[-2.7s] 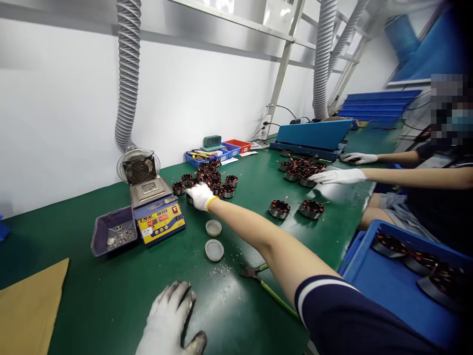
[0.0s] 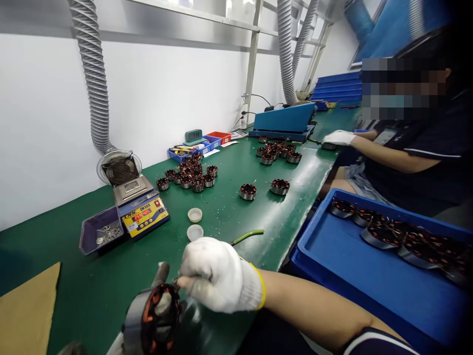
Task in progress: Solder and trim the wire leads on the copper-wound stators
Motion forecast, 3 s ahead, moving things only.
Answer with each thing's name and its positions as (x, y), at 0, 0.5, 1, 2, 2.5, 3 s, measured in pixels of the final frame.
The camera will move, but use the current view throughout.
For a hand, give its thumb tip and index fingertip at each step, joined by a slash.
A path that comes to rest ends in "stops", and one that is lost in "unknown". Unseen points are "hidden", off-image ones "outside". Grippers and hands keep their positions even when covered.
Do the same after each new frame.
copper-wound stator: hidden hidden (167, 309) (157, 298) (152, 293) (158, 294)
right hand: (177, 284)/(187, 284) (170, 287)/(181, 283) (183, 239)/(187, 254) (184, 282)/(188, 275) (182, 285)/(189, 282) (194, 258)/(193, 257)

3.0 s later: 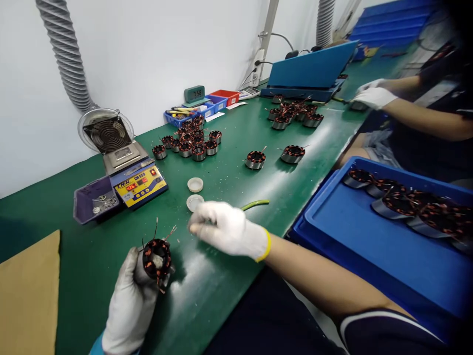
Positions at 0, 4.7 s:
copper-wound stator: (154, 263) (155, 287)
left hand: (138, 254)/(143, 242) (137, 286)/(169, 275)
right hand: (191, 231)/(190, 229) (195, 233)/(195, 240)

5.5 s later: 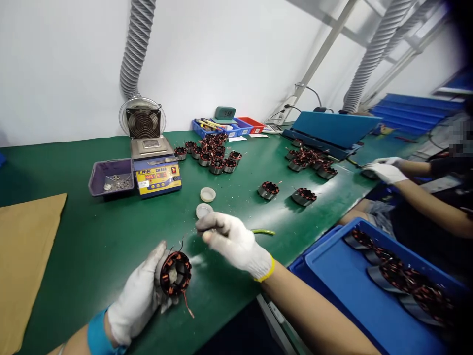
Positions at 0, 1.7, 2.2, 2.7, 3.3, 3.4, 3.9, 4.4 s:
copper-wound stator: (174, 273) hidden (156, 253) (179, 250) (195, 265) (198, 263) (204, 264) (226, 215)
right hand: (202, 235)/(198, 232) (182, 279)/(184, 271) (197, 242)/(196, 229) (166, 276)/(179, 221) (200, 288)/(191, 239) (201, 284)/(195, 239) (205, 285)/(203, 241) (225, 229)/(218, 200)

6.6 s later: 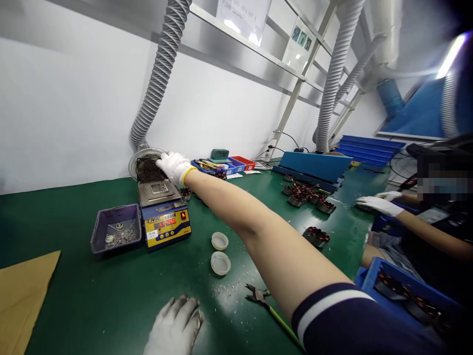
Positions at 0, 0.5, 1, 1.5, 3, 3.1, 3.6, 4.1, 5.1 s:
copper-wound stator: (163, 166) (160, 168) (182, 163) (275, 296) outside outside outside outside outside
green-handled wire cutters: (269, 305) (269, 305) (269, 305) (269, 305) (292, 326) outside outside stops
left hand: outside/(205, 314) outside/(203, 318) (201, 354)/(201, 317) outside/(198, 307) outside outside outside outside outside
right hand: (168, 179)/(161, 167) (157, 177)/(162, 170) (176, 166)/(180, 163) (269, 327)/(265, 255) outside/(276, 318) outside outside outside outside

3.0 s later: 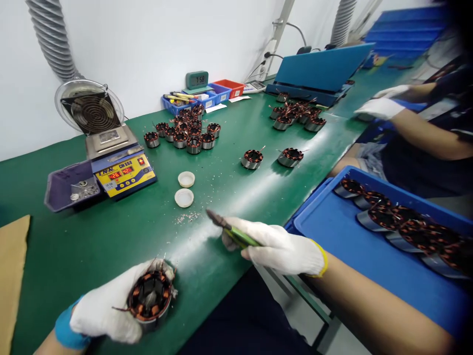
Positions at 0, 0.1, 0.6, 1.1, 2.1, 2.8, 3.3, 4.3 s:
copper-wound stator: (151, 298) (153, 298) (155, 301) (158, 303) (158, 301) stops
green-handled wire cutters: (235, 233) (230, 255) (224, 273) (225, 272) (225, 272) (216, 270) stops
left hand: (129, 348)/(163, 266) outside/(166, 269) outside/(171, 274) outside/(177, 289) (146, 352)/(180, 291) (153, 349)/(184, 276) (153, 348)/(183, 273) (157, 347)/(186, 271)
right hand: (248, 255)/(219, 231) (253, 278)/(223, 266) (249, 298)/(217, 281) (247, 295)/(216, 281) (240, 293)/(211, 279) (231, 296)/(213, 289) (230, 291)/(218, 285) (226, 292)/(219, 294)

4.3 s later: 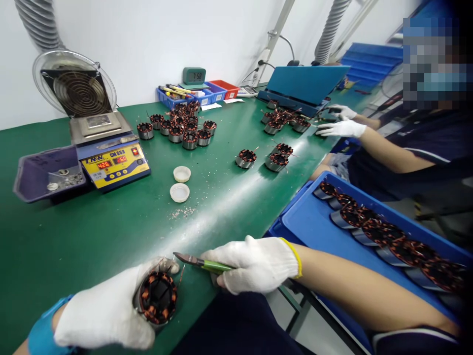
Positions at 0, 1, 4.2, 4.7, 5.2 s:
copper-wound stator: (245, 159) (245, 159) (252, 155) (163, 270) (171, 278)
green-handled wire cutters: (209, 264) (208, 259) (215, 221) stops
right hand: (224, 286)/(216, 288) (220, 284)/(214, 284) (246, 163)/(249, 155) (172, 275)/(170, 259) (171, 306)/(160, 250)

